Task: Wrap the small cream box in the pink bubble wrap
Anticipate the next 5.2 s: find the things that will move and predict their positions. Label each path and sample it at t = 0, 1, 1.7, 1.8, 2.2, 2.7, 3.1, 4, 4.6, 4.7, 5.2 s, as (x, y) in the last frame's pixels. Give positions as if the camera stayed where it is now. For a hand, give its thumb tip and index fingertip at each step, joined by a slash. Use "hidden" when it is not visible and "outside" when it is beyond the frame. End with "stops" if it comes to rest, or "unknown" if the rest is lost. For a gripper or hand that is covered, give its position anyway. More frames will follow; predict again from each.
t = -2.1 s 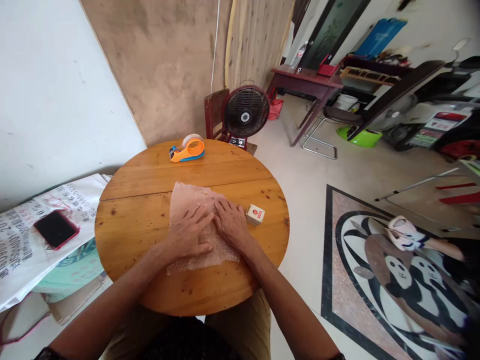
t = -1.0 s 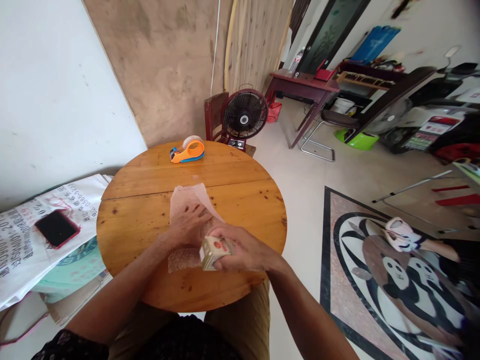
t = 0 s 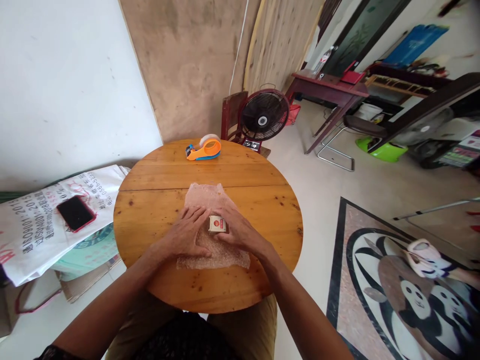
small cream box: (217, 225) (215, 225) (216, 224) (216, 224) (216, 224) (216, 230) (215, 231) (211, 230) (203, 234) (204, 234) (206, 231)
pink bubble wrap sheet: (210, 229) (209, 230) (207, 210) (209, 210) (209, 209) (209, 214) (209, 214) (207, 213) (204, 215) stops
left hand: (210, 255)/(210, 211) (199, 269)/(206, 256) (203, 225)/(205, 228) (205, 223)/(205, 225) (210, 221)/(208, 223) (209, 225)/(205, 230) (207, 225)/(207, 222) (208, 223)/(209, 221) (192, 229)/(192, 220) (191, 229)/(187, 217) (196, 224)/(189, 226)
right hand: (218, 234)/(209, 215) (220, 233)/(212, 217) (228, 234)/(223, 213) (226, 227)/(224, 219) (225, 221)/(230, 224) (225, 225)/(228, 229) (224, 225)/(229, 229) (216, 233)/(212, 227) (217, 233)/(205, 229) (216, 234)/(206, 231) (214, 234)/(207, 233)

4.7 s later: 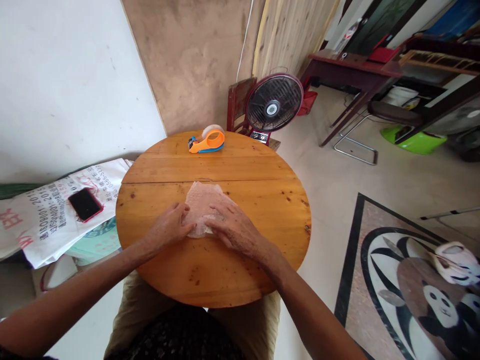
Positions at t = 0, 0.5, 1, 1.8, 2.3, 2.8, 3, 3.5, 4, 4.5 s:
small cream box: (203, 228) (206, 225) (213, 227) (224, 229) (223, 231) (222, 232) (222, 232) hidden hidden hidden
pink bubble wrap sheet: (204, 210) (204, 210) (215, 207) (223, 213) (224, 214) (220, 211) (220, 211) (220, 210) (217, 210) (213, 210)
left hand: (192, 223)/(188, 211) (195, 218)/(188, 219) (211, 219)/(206, 219) (214, 228)/(219, 233) (215, 227)/(218, 228) (216, 230)/(218, 231) (216, 231)/(221, 230) (219, 231)/(225, 233) (218, 230)/(225, 228) (213, 231)/(217, 223)
right hand: (216, 229)/(205, 225) (214, 229)/(206, 227) (214, 228)/(210, 218) (234, 228)/(236, 214) (236, 226)/(239, 231) (232, 224)/(243, 206) (234, 226)/(240, 208) (227, 220)/(233, 207) (225, 220)/(228, 205) (223, 232)/(220, 211)

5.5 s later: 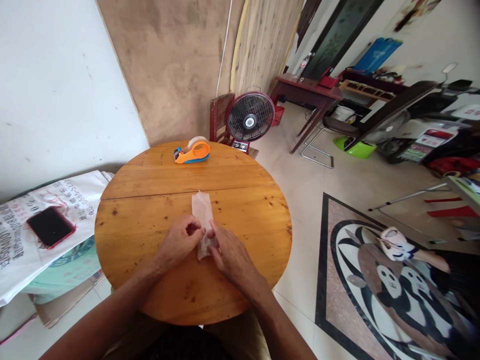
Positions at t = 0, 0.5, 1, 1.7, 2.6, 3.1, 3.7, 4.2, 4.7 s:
pink bubble wrap sheet: (204, 223) (204, 225) (204, 226) (206, 223) (205, 220) (209, 219) (204, 227) (205, 243) (205, 250)
left hand: (202, 230)/(199, 233) (203, 202)/(202, 209) (197, 212)/(192, 217) (218, 251)/(221, 253) (210, 248)/(215, 252) (209, 246)/(216, 243) (206, 244)/(213, 233) (202, 242)/(195, 232) (198, 250)/(205, 240)
right hand: (212, 248)/(207, 223) (214, 249)/(206, 225) (213, 246)/(205, 224) (222, 222)/(215, 213) (205, 208)/(209, 210) (208, 216)/(208, 212) (207, 227)/(211, 227) (210, 240)/(207, 242) (216, 256)/(203, 242)

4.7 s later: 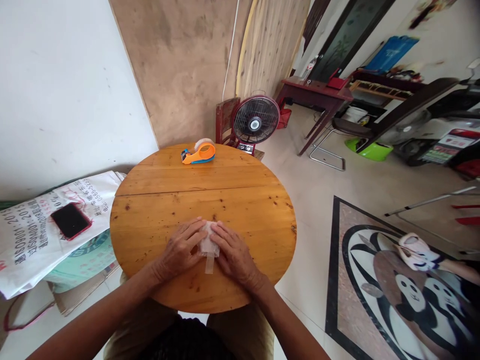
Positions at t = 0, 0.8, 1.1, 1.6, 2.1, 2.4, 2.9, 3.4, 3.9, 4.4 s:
pink bubble wrap sheet: (209, 243) (214, 221) (213, 226) (213, 226) (213, 228) (210, 226) (214, 224) stops
left hand: (203, 243)/(210, 233) (209, 214)/(213, 214) (210, 219)/(214, 216) (209, 218)/(210, 210) (210, 220)/(210, 210) (210, 218)/(211, 213) (209, 217)/(212, 212) (207, 218)/(210, 212) (208, 219)/(209, 208) (208, 219)/(210, 208)
right hand: (220, 250)/(208, 236) (214, 227)/(211, 211) (214, 221)/(210, 219) (216, 213)/(213, 215) (213, 214)/(209, 220) (215, 226)/(210, 216) (216, 231)/(209, 221) (217, 233)/(215, 223) (227, 222)/(226, 208) (225, 214)/(217, 208)

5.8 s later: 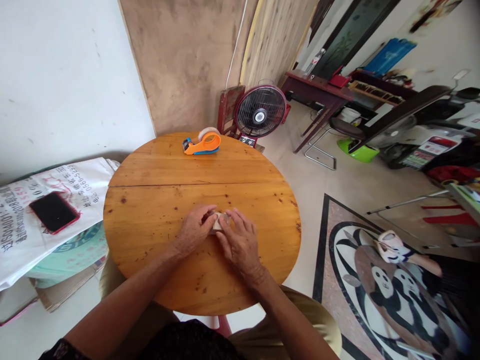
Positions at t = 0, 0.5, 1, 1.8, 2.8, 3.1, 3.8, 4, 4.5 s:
left hand: (214, 214)/(217, 209) (214, 214)/(219, 212) (214, 215)/(219, 213) (216, 216)/(219, 216) (215, 217)/(212, 202) (214, 217)/(210, 202) (215, 218)/(212, 203) (214, 218)/(212, 203) (207, 210)/(208, 202)
right hand: (221, 229)/(218, 218) (224, 227)/(219, 220) (224, 228)/(219, 221) (222, 230)/(219, 216) (222, 230)/(220, 220) (222, 231)/(220, 219) (222, 230)/(220, 217) (221, 230)/(218, 218) (241, 226)/(238, 219)

